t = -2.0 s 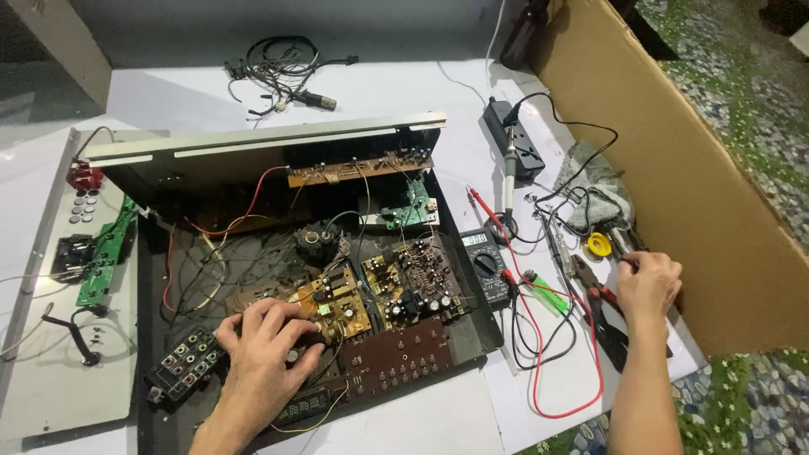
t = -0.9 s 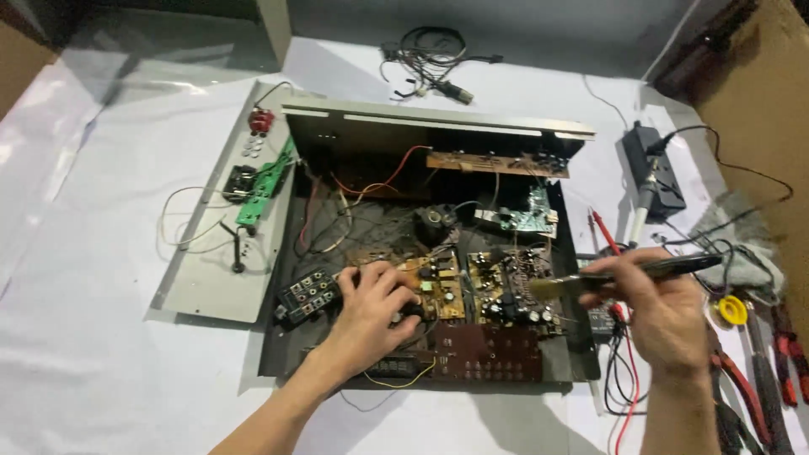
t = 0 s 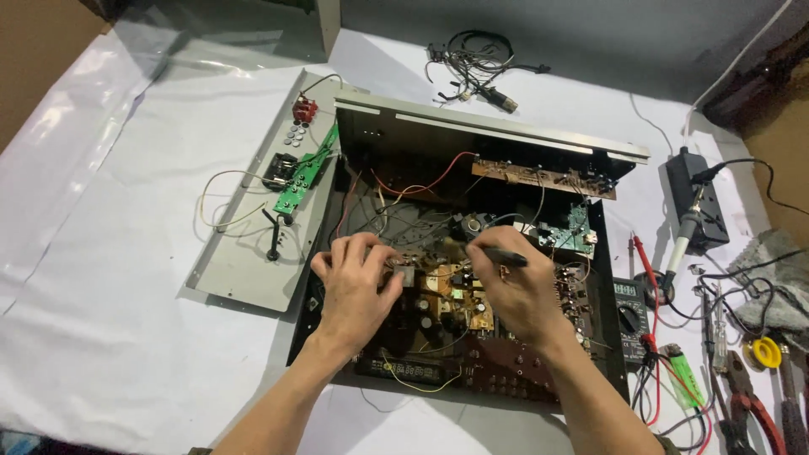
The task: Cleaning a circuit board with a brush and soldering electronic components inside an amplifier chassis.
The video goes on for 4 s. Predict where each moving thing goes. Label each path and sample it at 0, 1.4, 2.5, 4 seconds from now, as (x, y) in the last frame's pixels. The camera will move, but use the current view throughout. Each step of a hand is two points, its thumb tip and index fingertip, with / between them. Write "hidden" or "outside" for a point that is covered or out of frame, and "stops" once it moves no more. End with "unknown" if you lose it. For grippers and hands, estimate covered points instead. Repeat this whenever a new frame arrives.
black-handled paintbrush: (490, 254) (473, 287) (530, 313) (500, 334)
left hand: (398, 273)/(392, 259) (399, 285)/(395, 266) (399, 283)/(398, 267) (406, 287)/(403, 267)
right hand: (472, 246)/(469, 255) (454, 283)/(452, 296) (514, 311)/(509, 320) (481, 335)/(474, 345)

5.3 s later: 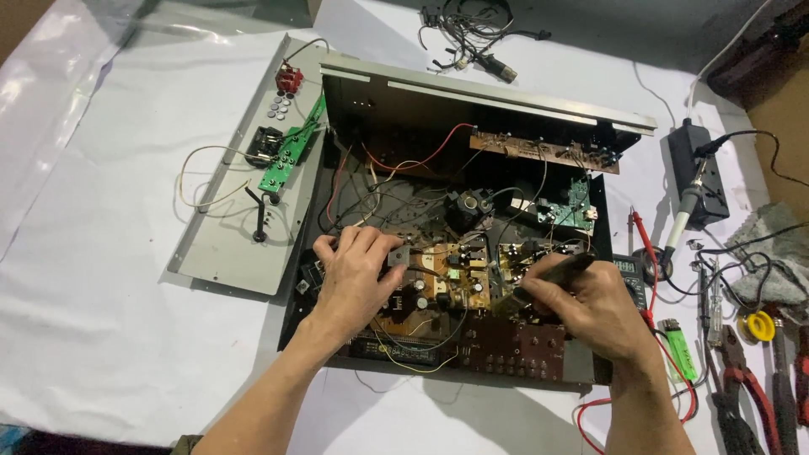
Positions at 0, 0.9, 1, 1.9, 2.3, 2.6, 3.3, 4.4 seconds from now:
black-handled paintbrush: (541, 283) (559, 222) (560, 228) (568, 220) (613, 218) (605, 222) (496, 228) (494, 213)
black cylindrical component: (468, 209) (468, 209) (468, 209) (468, 209) (477, 203) (469, 193) (458, 165) (456, 167)
left hand: (399, 269)/(398, 247) (400, 269)/(398, 247) (401, 269)/(398, 247) (404, 262)/(400, 240) (470, 229)/(470, 183) (465, 217)/(462, 177) (464, 184)/(451, 141) (459, 184)/(449, 143)
right hand: (529, 281)/(521, 291) (533, 222)/(527, 233) (544, 220)/(534, 229) (545, 216)/(536, 226) (599, 200)/(585, 213) (590, 206)/(579, 219) (480, 224)/(474, 222) (461, 217)/(455, 211)

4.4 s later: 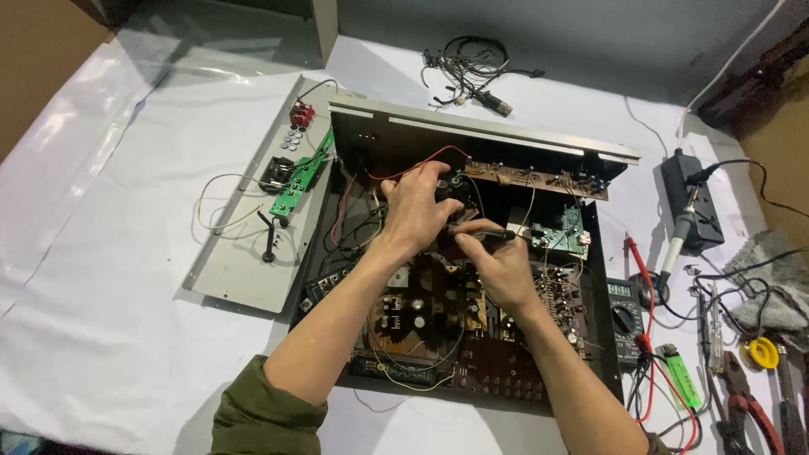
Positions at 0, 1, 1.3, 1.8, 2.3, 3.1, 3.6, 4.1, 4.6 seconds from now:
black-handled paintbrush: (487, 235) (541, 240) (556, 247) (629, 254) (647, 267) (650, 262) (632, 249) (618, 247) (611, 243)
black cylindrical component: (453, 192) (461, 212) (460, 214) (450, 218) stops
left hand: (456, 209)/(447, 170) (460, 231)/(456, 194) (458, 231)/(456, 197) (508, 293)/(512, 275) (537, 339)/(532, 311) (537, 338)/(526, 319) (534, 339)/(529, 314) stops
right hand: (456, 238)/(450, 232) (528, 235)/(520, 238) (552, 242)/(545, 246) (619, 240)/(612, 244) (640, 262)/(637, 257) (651, 256)/(644, 256) (622, 246)/(621, 241) (609, 239)/(605, 237) (599, 238)/(595, 238)

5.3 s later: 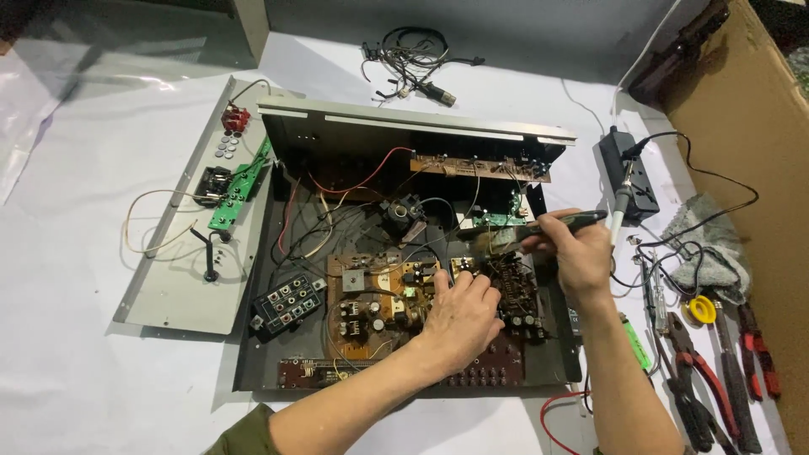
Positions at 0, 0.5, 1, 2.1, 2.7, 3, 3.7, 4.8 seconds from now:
black-handled paintbrush: (546, 227) (565, 227) (563, 237) (584, 294) (600, 349) (609, 360) (609, 366) (587, 377)
right hand: (540, 220)/(535, 223) (559, 219)/(557, 225) (561, 233)/(555, 235) (584, 281)/(579, 293) (590, 339)/(588, 350) (605, 353)/(600, 355) (598, 359)/(597, 369) (580, 372)/(574, 368)

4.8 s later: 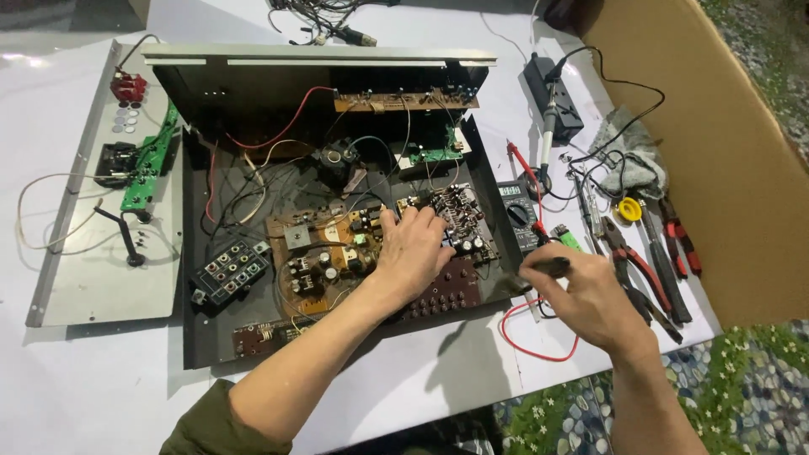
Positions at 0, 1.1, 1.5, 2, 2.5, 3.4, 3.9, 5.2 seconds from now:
black-handled paintbrush: (533, 276) (537, 256) (524, 253) (513, 251) (523, 250) (544, 248) (527, 251) (635, 317)
left hand: (448, 254)/(442, 230) (449, 255)/(440, 231) (449, 255)/(441, 231) (449, 255)/(441, 231) (451, 255)/(442, 230) (467, 255)/(463, 235) (463, 278)/(455, 261) (517, 373)/(530, 335)
right hand: (527, 272)/(521, 271) (520, 266)/(516, 271) (511, 262)/(517, 274) (505, 263)/(515, 274) (516, 264)/(525, 279) (528, 250)/(527, 264) (507, 259)/(511, 267) (639, 306)/(635, 303)

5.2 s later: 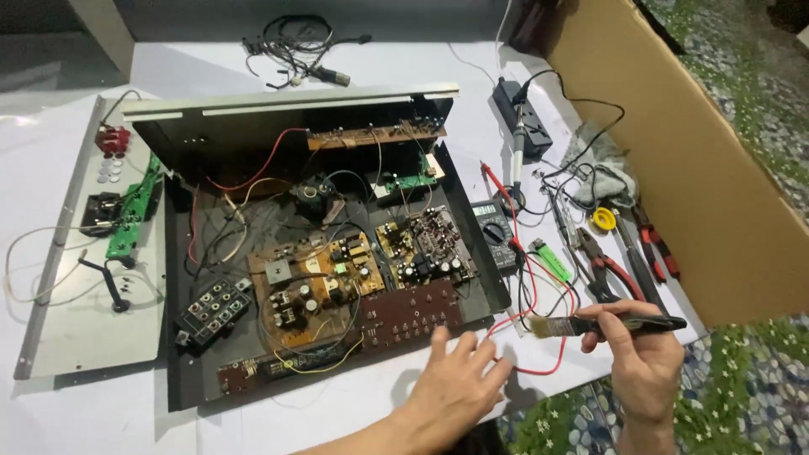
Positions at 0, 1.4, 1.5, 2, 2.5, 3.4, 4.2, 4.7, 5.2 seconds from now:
black-handled paintbrush: (604, 325) (613, 344) (623, 348) (575, 366) (577, 366) (541, 342) (535, 355) (597, 391) (565, 391)
red multimeter test lead: (535, 372) (540, 374) (536, 372) (545, 319) (544, 315) (540, 317) (541, 315) (540, 329) (527, 372)
left hand: (499, 388)/(508, 350) (508, 355)/(499, 351) (502, 346)/(499, 349) (510, 315)/(517, 311) (507, 299)/(510, 296) (506, 299)/(511, 295) (506, 306)/(510, 304) (499, 304)/(507, 313) (465, 343)/(481, 348)
right hand: (607, 314)/(604, 311) (627, 320)/(616, 339) (659, 335)/(644, 343) (580, 368)/(571, 368) (585, 370)/(580, 367) (544, 343)/(532, 339) (536, 354)/(523, 350) (587, 384)/(581, 398) (552, 382)/(554, 397)

